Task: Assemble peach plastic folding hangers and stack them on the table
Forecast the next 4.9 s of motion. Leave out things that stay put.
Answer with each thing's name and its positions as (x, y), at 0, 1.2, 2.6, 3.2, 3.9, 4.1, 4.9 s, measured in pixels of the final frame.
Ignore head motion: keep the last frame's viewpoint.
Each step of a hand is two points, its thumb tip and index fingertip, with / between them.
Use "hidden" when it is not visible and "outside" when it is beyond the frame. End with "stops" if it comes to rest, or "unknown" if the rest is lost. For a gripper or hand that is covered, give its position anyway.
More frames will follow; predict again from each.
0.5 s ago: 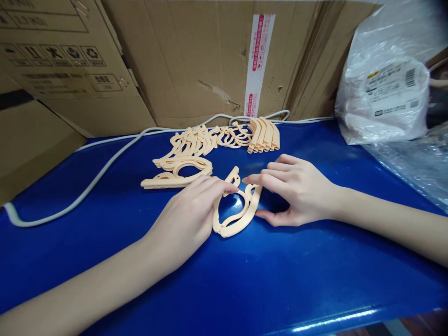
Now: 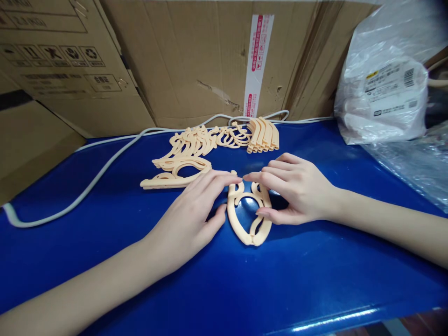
peach folding hanger: (249, 209) (261, 234) (219, 159) (177, 160) (179, 165) stops
left hand: (224, 202)/(242, 186) (254, 263)/(251, 193) (210, 176)/(211, 124) (170, 175)/(171, 136) (171, 177)/(174, 147) (171, 177)/(174, 147) (175, 179)/(176, 149)
right hand: (254, 214)/(248, 182) (267, 254)/(247, 211) (265, 170)/(261, 177) (251, 207)/(238, 184) unknown

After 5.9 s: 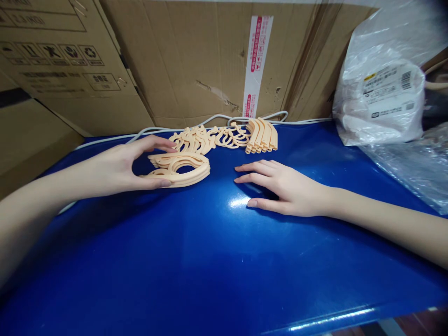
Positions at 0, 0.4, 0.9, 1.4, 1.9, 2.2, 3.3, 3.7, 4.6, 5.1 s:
left hand: (172, 180)/(172, 149) (172, 180)/(173, 149) (173, 180)/(173, 149) (177, 179)/(173, 149) (175, 180)/(173, 150) (174, 180)/(173, 150) (177, 181)/(174, 149) (201, 200)/(204, 148) (225, 222)/(234, 191) (223, 221)/(232, 189)
right hand: (248, 207)/(235, 186) (248, 207)/(235, 185) (248, 207)/(235, 185) (247, 207)/(235, 185) (248, 207)/(235, 185) (248, 207)/(235, 185) (249, 207)/(235, 185) (249, 207)/(236, 185) (245, 208)/(234, 183) (246, 191)/(238, 171)

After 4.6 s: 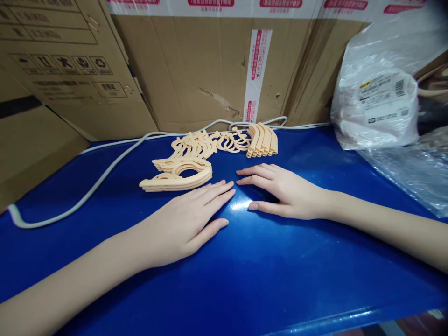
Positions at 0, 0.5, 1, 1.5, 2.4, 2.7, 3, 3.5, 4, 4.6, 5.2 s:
long peach hanger arm: hidden hidden hidden hidden (242, 212) (242, 215) (243, 220) (245, 223) (242, 224) stops
long peach hanger arm: hidden hidden hidden hidden (239, 204) (239, 207) (241, 213) (243, 215) (240, 214) stops
peach hanger hook: hidden hidden hidden hidden hidden hidden hidden hidden hidden (213, 143) (222, 137)
left hand: (229, 224)/(237, 194) (227, 222)/(235, 193) (223, 220)/(233, 192) (223, 221)/(232, 192) (220, 214)/(219, 210) (216, 217)/(215, 216) (219, 225)/(224, 220) (224, 226)/(225, 223) (217, 226)/(214, 225) stops
right hand: (248, 210)/(237, 187) (249, 194)/(240, 175) (257, 129)/(274, 120) (263, 131)/(269, 135) (247, 219)/(237, 211) (254, 222)/(240, 211) (255, 227)/(241, 217) (251, 230)/(237, 216) (240, 147)/(238, 148) (214, 145)/(217, 146) (228, 139)/(228, 142)

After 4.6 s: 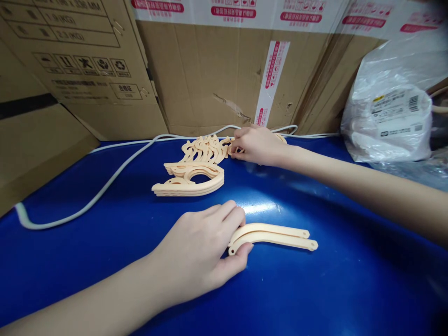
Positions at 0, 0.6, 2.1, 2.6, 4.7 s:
peach hanger hook: (232, 149) (246, 145) (274, 194) (274, 194) (277, 192)
left hand: (243, 240)/(238, 239) (245, 238)/(241, 237) (253, 233)/(248, 231) (256, 235)/(249, 228) (257, 136)/(244, 136)
right hand: (234, 152)/(235, 153) (253, 147)/(251, 150) (288, 203)/(287, 207) (288, 202)/(287, 201) (295, 191)/(284, 185)

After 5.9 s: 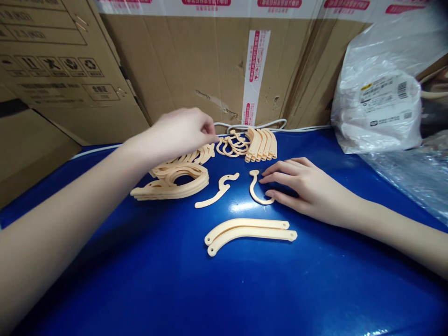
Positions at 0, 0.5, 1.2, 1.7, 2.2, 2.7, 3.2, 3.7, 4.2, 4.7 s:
short notched peach hanger piece: hidden (201, 149) (219, 155) (225, 195) (224, 197) (226, 193) (226, 193) (228, 193) stops
left hand: (217, 142)/(209, 143) (204, 141)/(187, 146) (225, 138)/(214, 143) (232, 181)/(219, 182) (233, 180)/(216, 177) (233, 178)/(221, 178) (232, 178)/(221, 175) (257, 181)/(251, 185) (238, 246)/(234, 250) (249, 241)/(243, 243)
right hand: (268, 192)/(260, 186) (265, 192)/(258, 184) (265, 192)/(258, 186) (267, 193)/(259, 186) (266, 193)/(259, 186) (266, 193)/(259, 186) (265, 195)/(258, 186) (269, 191)/(261, 188) (264, 183)/(255, 182) (266, 183)/(262, 185)

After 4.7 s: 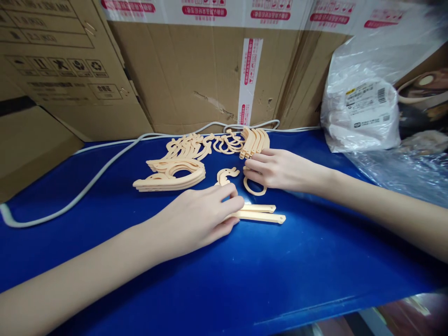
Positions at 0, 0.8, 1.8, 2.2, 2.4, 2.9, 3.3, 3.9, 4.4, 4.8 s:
long peach hanger arm: (245, 216) (244, 208) (203, 200) (208, 201) (210, 201) (219, 201) stops
peach hanger hook: (249, 185) (245, 160) (238, 166) (236, 167) (237, 165) (234, 170) stops
left hand: (235, 215)/(231, 218) (223, 194)/(220, 198) (207, 198)/(197, 211) (209, 203)/(198, 217) (212, 203)/(209, 210) (217, 204)/(220, 200) (217, 203)/(220, 201) (213, 204)/(220, 192) (216, 205)/(221, 192) (218, 205)/(219, 192)
right hand: (252, 172)/(250, 175) (232, 179)/(238, 180) (230, 181)/(231, 179) (230, 179)/(231, 167) (230, 177)/(237, 168) (231, 183)/(227, 171) stops

